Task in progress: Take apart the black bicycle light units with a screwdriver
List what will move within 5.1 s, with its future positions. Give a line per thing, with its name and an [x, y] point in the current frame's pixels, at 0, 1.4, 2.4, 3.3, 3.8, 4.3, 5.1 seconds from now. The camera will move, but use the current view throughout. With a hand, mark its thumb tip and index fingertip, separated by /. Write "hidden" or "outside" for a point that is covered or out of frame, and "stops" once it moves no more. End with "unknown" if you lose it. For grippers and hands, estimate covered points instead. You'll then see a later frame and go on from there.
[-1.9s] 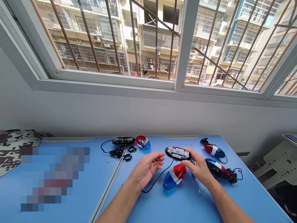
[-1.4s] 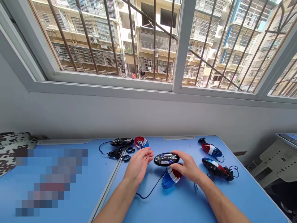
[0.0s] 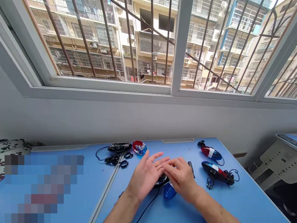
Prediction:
black oval bicycle light base with cable: [160, 180] [160, 180] [160, 180] [160, 180] [160, 180] [159, 178] [156, 161]
red, white and blue translucent light cover: [170, 189] [170, 189] [170, 189] [172, 183] [175, 184] [176, 184] [182, 160]
left hand: [119, 150]/[130, 151] [130, 157]/[137, 157] [124, 156]/[123, 157] [126, 159]/[125, 160] [126, 160]/[126, 160] [123, 195]/[133, 169] [123, 168]/[126, 157]
right hand: [135, 168]/[129, 165] [143, 167]/[138, 169] [152, 157]/[149, 159] [149, 170]/[144, 174] [147, 190]/[138, 163] [148, 202]/[137, 168] [148, 167]/[147, 155]

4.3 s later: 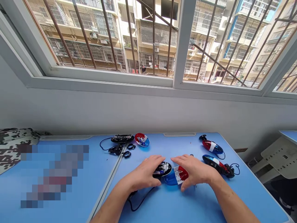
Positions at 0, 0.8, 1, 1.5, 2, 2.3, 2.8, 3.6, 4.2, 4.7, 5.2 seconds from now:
black oval bicycle light base with cable: [159, 170] [158, 154] [156, 154] [164, 166] [165, 168] [165, 167] [165, 168] [164, 166] [168, 164] [167, 160] [165, 162]
red, white and blue translucent light cover: [177, 176] [183, 153] [185, 150] [169, 142] [166, 141] [165, 141] [161, 138] [158, 137] stops
left hand: [124, 183]/[134, 161] [124, 159]/[127, 149] [123, 158]/[125, 150] [130, 173]/[134, 163] [132, 175]/[136, 166] [131, 176]/[136, 166] [131, 177]/[135, 167] [131, 178]/[134, 168] [136, 172]/[139, 160] [127, 174]/[134, 154] [127, 171]/[134, 164]
right hand: [148, 191]/[138, 160] [149, 159]/[148, 148] [149, 154]/[150, 145] [135, 147]/[136, 138] [132, 147]/[133, 138] [131, 147]/[132, 137] [126, 143]/[130, 138] [123, 144]/[128, 138] [138, 170]/[134, 152] [143, 169]/[139, 155] [142, 173]/[139, 161]

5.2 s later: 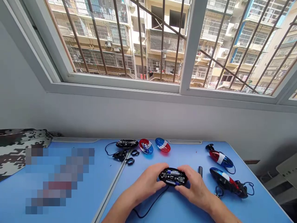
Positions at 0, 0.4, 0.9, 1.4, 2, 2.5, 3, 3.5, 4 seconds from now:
black oval bicycle light base with cable: [173, 177] [173, 179] [176, 179] [179, 179] [177, 180] [177, 181] [179, 182] [179, 185] [179, 187]
left hand: [131, 183]/[138, 175] [131, 179]/[138, 162] [140, 176]/[142, 161] [141, 195]/[141, 155] [143, 202]/[142, 157] [143, 199]/[144, 160] [147, 205]/[143, 158] [148, 204]/[145, 157] [147, 206]/[145, 160]
right hand: [147, 186]/[143, 171] [141, 192]/[140, 168] [138, 191]/[143, 162] [142, 188]/[143, 164] [143, 190]/[141, 174] [147, 181]/[144, 170] [150, 175]/[144, 170] [151, 174]/[145, 174] [150, 175]/[143, 173]

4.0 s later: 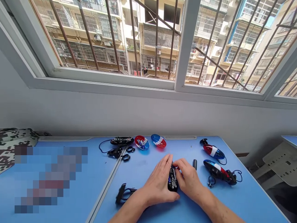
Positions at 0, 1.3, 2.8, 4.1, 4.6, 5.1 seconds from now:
small blue and silver battery: hidden [173, 178] [175, 172] stops
left hand: [143, 197]/[140, 156] [139, 192]/[143, 157] [143, 197]/[142, 157] [144, 195]/[146, 159] [146, 197]/[148, 163] [146, 200]/[148, 161]
right hand: [146, 168]/[139, 167] [144, 165]/[139, 167] [149, 166]/[142, 168] [148, 167]/[144, 169] [148, 165]/[144, 169] [148, 164]/[146, 170]

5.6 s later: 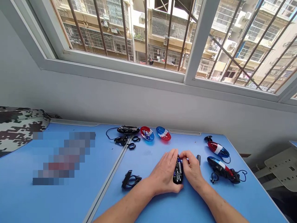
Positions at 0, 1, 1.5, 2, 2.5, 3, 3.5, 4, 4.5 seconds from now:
black oval bicycle light base with cable: [178, 170] [176, 171] [174, 169] [176, 165] [178, 168] [177, 167] [175, 164] [174, 163] [177, 168]
small blue and silver battery: [180, 165] [179, 165] [178, 165] [188, 154] [170, 130] hidden hidden hidden hidden
left hand: [146, 185]/[149, 150] [145, 185]/[147, 148] [144, 183]/[144, 147] [146, 181]/[142, 146] [148, 183]/[143, 147] [149, 183]/[143, 147] [151, 186]/[147, 148] [150, 185]/[146, 148] [144, 182]/[143, 144]
right hand: [152, 157]/[147, 159] [142, 157]/[148, 162] [145, 155]/[148, 161] [153, 150]/[153, 148] [135, 130]/[135, 131] [129, 132]/[131, 130] [129, 134]/[131, 134] [132, 133]/[131, 132] [146, 137]/[143, 134]

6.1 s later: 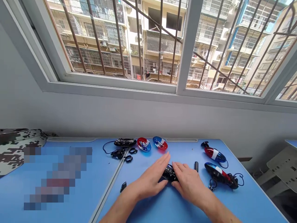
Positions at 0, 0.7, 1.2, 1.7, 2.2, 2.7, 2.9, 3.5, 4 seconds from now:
black oval bicycle light base with cable: [169, 173] [167, 175] [168, 179] [170, 179] [171, 178] [173, 180] stops
left hand: [130, 181]/[139, 157] [132, 190]/[135, 155] [135, 196]/[139, 156] [138, 198]/[140, 157] [138, 200]/[140, 158] [139, 199]/[144, 161] [138, 200]/[145, 163] [138, 197]/[146, 168] [138, 197]/[146, 168]
right hand: [143, 182]/[139, 165] [137, 191]/[135, 170] [144, 178]/[136, 167] [145, 172]/[136, 168] [145, 173]/[137, 170] [149, 170]/[141, 168] stops

